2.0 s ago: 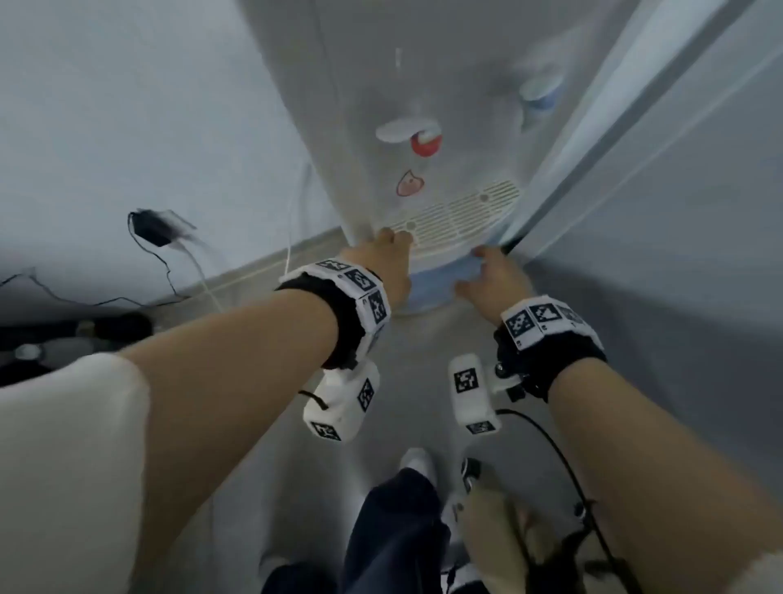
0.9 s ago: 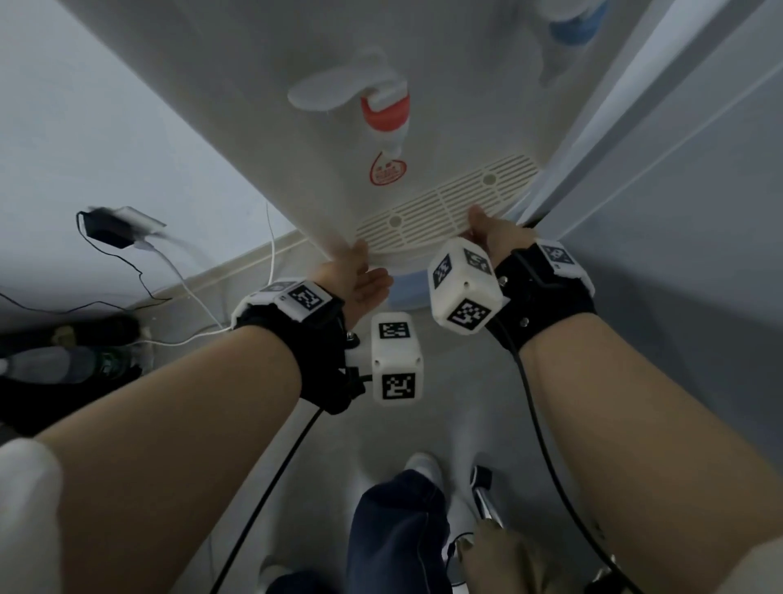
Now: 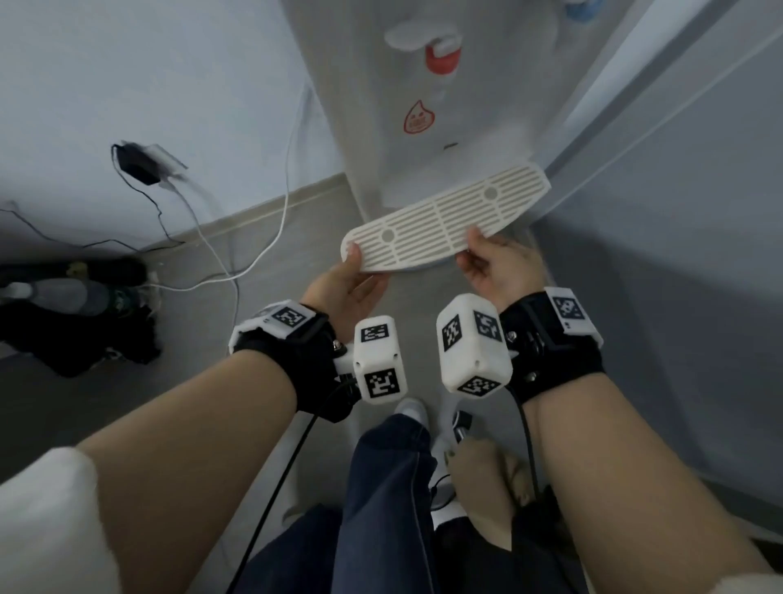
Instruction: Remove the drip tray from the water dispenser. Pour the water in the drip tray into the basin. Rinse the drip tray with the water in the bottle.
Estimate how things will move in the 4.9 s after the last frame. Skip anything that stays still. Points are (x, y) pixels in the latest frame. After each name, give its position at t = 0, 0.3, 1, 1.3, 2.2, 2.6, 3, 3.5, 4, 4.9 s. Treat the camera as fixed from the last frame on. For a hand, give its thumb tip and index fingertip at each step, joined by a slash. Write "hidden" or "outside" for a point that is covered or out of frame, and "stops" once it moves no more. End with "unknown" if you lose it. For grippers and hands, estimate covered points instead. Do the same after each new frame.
white slotted drip tray: (443, 220) (313, 321) hidden hidden hidden hidden hidden hidden hidden hidden
left hand: (356, 243)/(377, 257) (211, 350)/(237, 353) unknown
right hand: (462, 232)/(475, 239) (349, 327)/(358, 339) unknown

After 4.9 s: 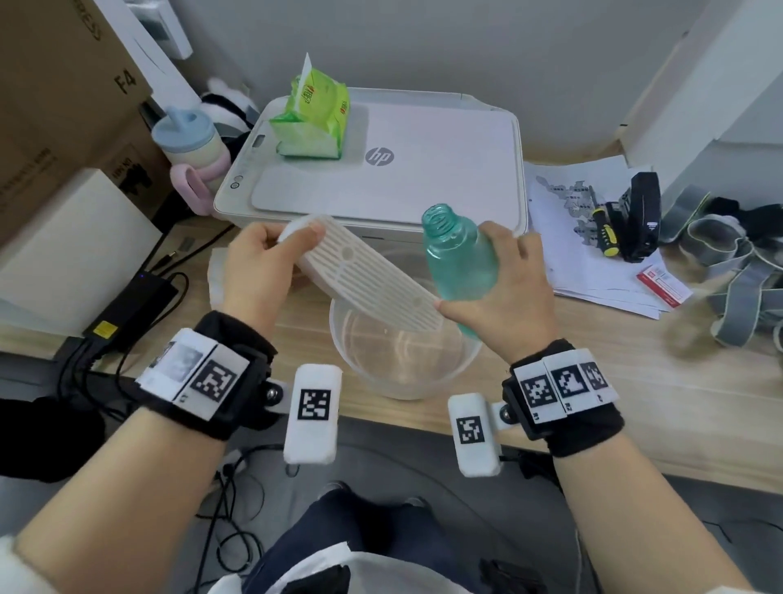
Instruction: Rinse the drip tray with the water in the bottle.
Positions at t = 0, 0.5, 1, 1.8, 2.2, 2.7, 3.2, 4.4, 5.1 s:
white slotted drip tray: (363, 277) (381, 300) (374, 300) (368, 284) (371, 293) (365, 304) (367, 301) (373, 292) (367, 294)
teal plastic bottle: (461, 263) (407, 266) (394, 272) (422, 279) (413, 273) (417, 271) (412, 276) stops
left hand: (320, 221)/(309, 231) (326, 244)/(332, 263) (332, 247)/(333, 265) (319, 233)/(322, 247) (326, 238)/(331, 250) (305, 256)/(323, 259) (307, 263)/(328, 260) (319, 276)/(336, 275) (333, 311)/(333, 254)
right hand: (438, 306)/(475, 228) (411, 306)/(414, 233) (404, 311)/(401, 240) (440, 322)/(432, 251) (425, 319)/(423, 244) (402, 314)/(423, 236) (401, 317)/(417, 242) stops

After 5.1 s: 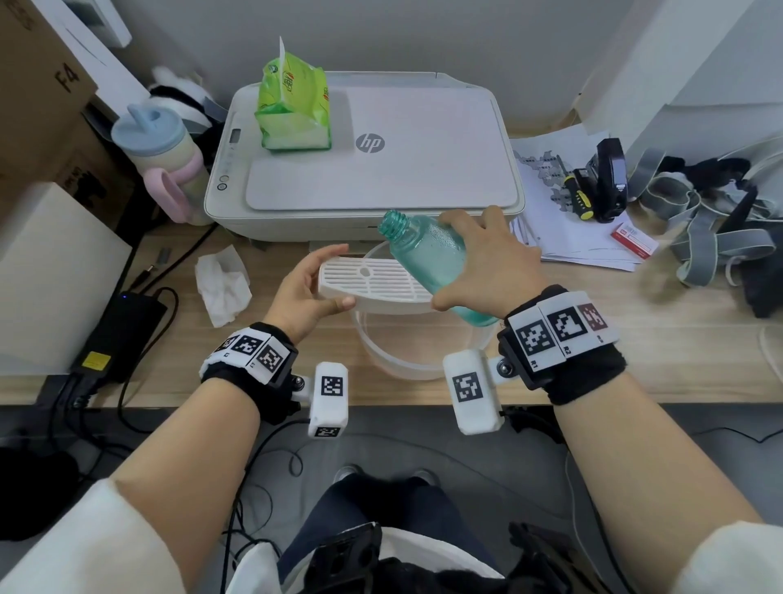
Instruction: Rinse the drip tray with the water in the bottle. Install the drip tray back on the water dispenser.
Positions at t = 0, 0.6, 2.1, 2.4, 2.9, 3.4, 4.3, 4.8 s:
white slotted drip tray: (388, 283) (381, 278) (379, 272) (378, 261) (421, 251) (466, 268) (475, 260) (494, 256)
teal plastic bottle: (434, 260) (408, 262) (492, 293) (484, 283) (542, 266) (559, 302) (566, 299) (566, 299)
left hand: (355, 305)/(348, 248) (358, 289)/(335, 241) (347, 280)/(329, 230) (347, 273)/(324, 221) (414, 272)/(434, 213) (473, 293)/(496, 240) (498, 281)/(526, 235) (515, 280)/(533, 194)
right hand: (433, 305)/(439, 225) (428, 309)/(412, 232) (512, 332)/(496, 271) (487, 322)/(487, 250) (509, 291)/(557, 238) (529, 310)/(578, 283) (447, 288)/(467, 238) (476, 284)/(499, 229)

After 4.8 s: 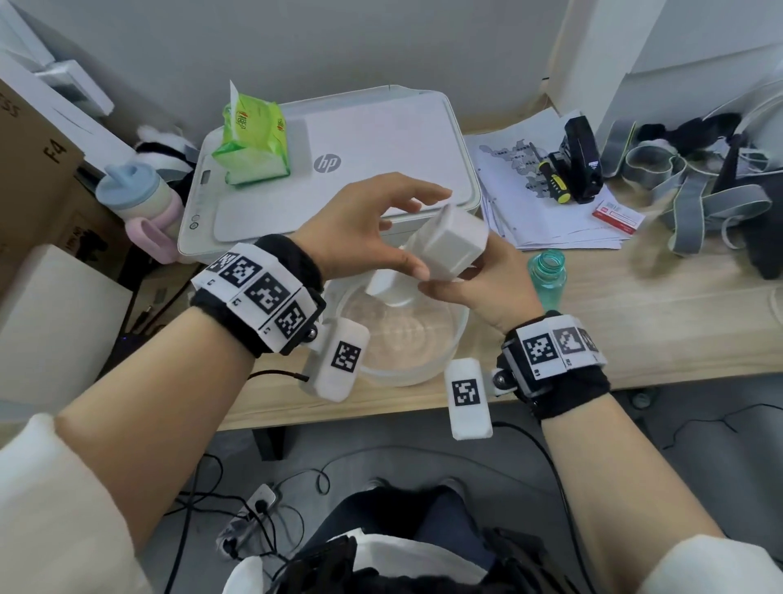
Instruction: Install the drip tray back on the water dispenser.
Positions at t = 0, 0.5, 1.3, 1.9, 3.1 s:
white slotted drip tray: (428, 255) (349, 233) (347, 247) (549, 454) outside
left hand: (438, 276)/(451, 190) (368, 251)/(361, 167) (374, 261)/(384, 181) (475, 438)/(492, 365) outside
right hand: (421, 284)/(439, 228) (402, 311)/(431, 203) (357, 308)/(412, 225) (683, 547)/(647, 503) outside

